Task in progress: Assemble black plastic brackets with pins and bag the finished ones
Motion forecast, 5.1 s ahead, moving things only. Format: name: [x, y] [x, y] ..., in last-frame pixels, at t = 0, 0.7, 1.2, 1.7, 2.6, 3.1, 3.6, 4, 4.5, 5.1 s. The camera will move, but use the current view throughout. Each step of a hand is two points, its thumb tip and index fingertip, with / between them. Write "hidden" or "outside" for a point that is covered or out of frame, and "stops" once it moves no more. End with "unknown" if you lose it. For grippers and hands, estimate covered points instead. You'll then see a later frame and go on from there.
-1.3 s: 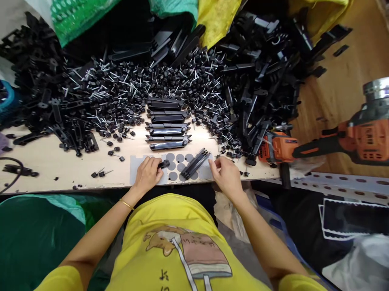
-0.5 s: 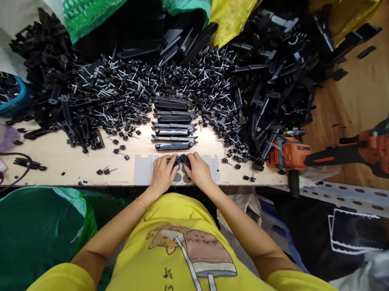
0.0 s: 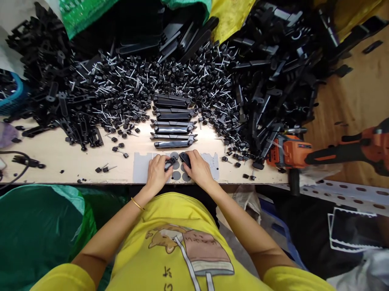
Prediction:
black plastic channel arm of bracket: [185, 160] [184, 160] [183, 159] [184, 160] [192, 168] [191, 165] [188, 169] [187, 171] stops
short black ball-end link: [171, 161] [176, 159] [176, 158] hidden hidden [189, 196] [190, 208] [187, 210] [187, 217] [185, 214]
long black forked bracket arm: hidden hidden hidden hidden [255, 122] [255, 134] [214, 148] [211, 151] stops
left hand: [171, 167]/[170, 161] [176, 164]/[175, 156] [178, 160]/[178, 153] [179, 159]/[180, 152] [184, 166]/[192, 157] [193, 163]/[191, 162] [187, 171]/[185, 165] [190, 175]/[186, 165] [185, 181]/[181, 174] [182, 178]/[181, 171]
right hand: [184, 163]/[184, 156] [182, 163]/[181, 157] [184, 163]/[181, 158] [184, 163]/[181, 158] [249, 132]/[254, 129] [248, 139]/[252, 139] [206, 148]/[195, 155] [203, 153]/[192, 159] [198, 155]/[190, 163] [199, 152]/[190, 163]

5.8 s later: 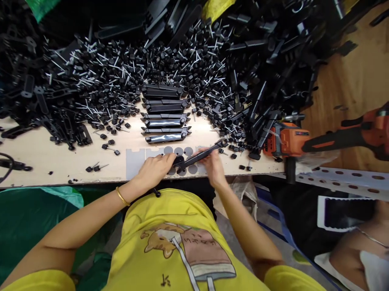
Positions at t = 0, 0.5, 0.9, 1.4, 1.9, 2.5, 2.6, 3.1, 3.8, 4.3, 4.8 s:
black plastic channel arm of bracket: [173, 162] [169, 156] [171, 157] [162, 155] [162, 155] [163, 155] [163, 155] [167, 156] [165, 154] [165, 154] [170, 158]
short black ball-end link: [156, 192] [146, 175] [150, 175] [146, 168] [146, 168] [146, 168] [146, 169] [148, 172] [148, 169] [149, 169] hidden
long black forked bracket arm: [201, 155] [195, 156] [200, 158] [194, 160] [194, 160] [198, 160] [199, 160] [201, 160] [201, 158] [200, 158] [205, 163]
metal pin with black knob: hidden hidden [213, 117] [221, 118] [189, 147] hidden hidden hidden hidden hidden hidden
metal pin with black knob: hidden hidden hidden [126, 127] [121, 131] [125, 150] [133, 154] hidden hidden hidden hidden
left hand: [169, 164]/[172, 162] [166, 158]/[169, 153] [172, 160]/[173, 151] [130, 133]/[131, 126] [122, 133]/[124, 128] [130, 150]/[131, 148] [135, 155]/[137, 154] [145, 159]/[147, 159] [151, 158]/[148, 153] [153, 157]/[151, 151] [161, 181]/[173, 158]
right hand: [214, 148]/[201, 153] [222, 130]/[222, 134] [212, 121]/[211, 116] [220, 121]/[220, 118] [186, 150]/[190, 147] [182, 162]/[177, 158] [184, 164]/[178, 158] [185, 166]/[180, 155] [185, 163]/[180, 153] [185, 162]/[181, 152] [179, 170]/[179, 155]

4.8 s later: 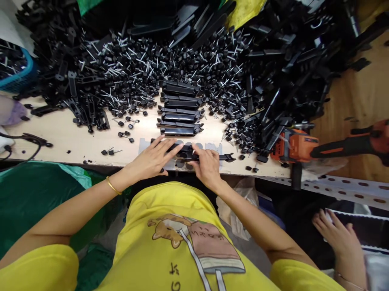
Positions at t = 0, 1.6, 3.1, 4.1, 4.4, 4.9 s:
black plastic channel arm of bracket: [179, 150] [202, 174] [178, 143] stops
long black forked bracket arm: [213, 157] [217, 176] [184, 139] stops
orange cordless impact driver: [346, 145] [346, 145] [346, 145] outside outside outside
left hand: [170, 170]/[184, 148] [220, 182]/[230, 154] [239, 157]/[251, 143] [256, 148]/[266, 142] [260, 151]/[271, 138] [258, 183]/[268, 181]
right hand: [187, 161]/[189, 146] [198, 164]/[186, 153] [296, 32]/[300, 29] [340, 130]/[350, 124] outside outside

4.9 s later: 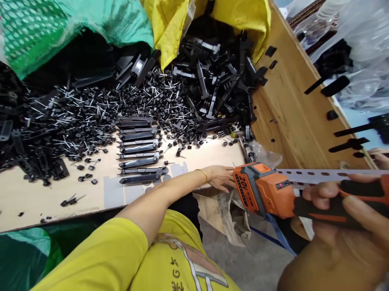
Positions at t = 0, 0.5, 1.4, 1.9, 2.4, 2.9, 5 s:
orange cordless impact driver: [337, 204] [336, 209] [333, 212] [184, 151] [120, 116] [121, 121] hidden
left hand: [230, 194]/[239, 189] [224, 144]/[226, 144] [218, 146]/[237, 148] [161, 144]/[149, 127] [159, 135]/[147, 126] [161, 136]/[149, 128] [168, 167]/[166, 159]
right hand: [336, 200]/[350, 184] [315, 203]/[325, 193] [292, 203]/[299, 195] [175, 160]/[178, 150] [124, 128]/[123, 123] [126, 132]/[122, 128] unknown

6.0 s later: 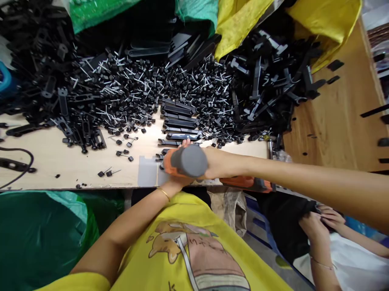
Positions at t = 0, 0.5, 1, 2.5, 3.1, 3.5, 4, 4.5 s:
orange cordless impact driver: [204, 167] [234, 111] hidden [243, 142] [240, 157] [248, 168] [233, 176] [255, 130]
left hand: [195, 164]/[194, 147] [184, 112]/[180, 98] [185, 113]/[183, 100] [184, 128]/[184, 111] [188, 142]/[189, 126] [186, 146]/[187, 130] [184, 154]/[186, 138] [188, 115]/[190, 100]
right hand: [196, 176]/[189, 165] [217, 118]/[216, 113] unknown

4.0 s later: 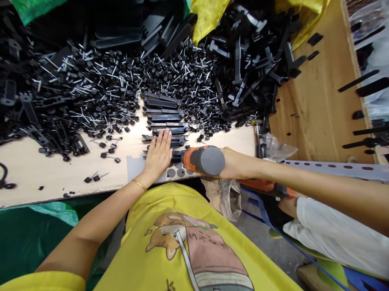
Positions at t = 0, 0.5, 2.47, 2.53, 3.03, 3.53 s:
orange cordless impact driver: [219, 166] [236, 117] hidden [276, 131] [296, 144] [297, 140]
left hand: [171, 150]/[172, 133] [171, 109]/[171, 92] [179, 114]/[175, 107] [183, 117]/[177, 113] [181, 118]/[179, 119] [189, 175]/[187, 184]
right hand: [212, 178]/[202, 168] [215, 129]/[214, 123] unknown

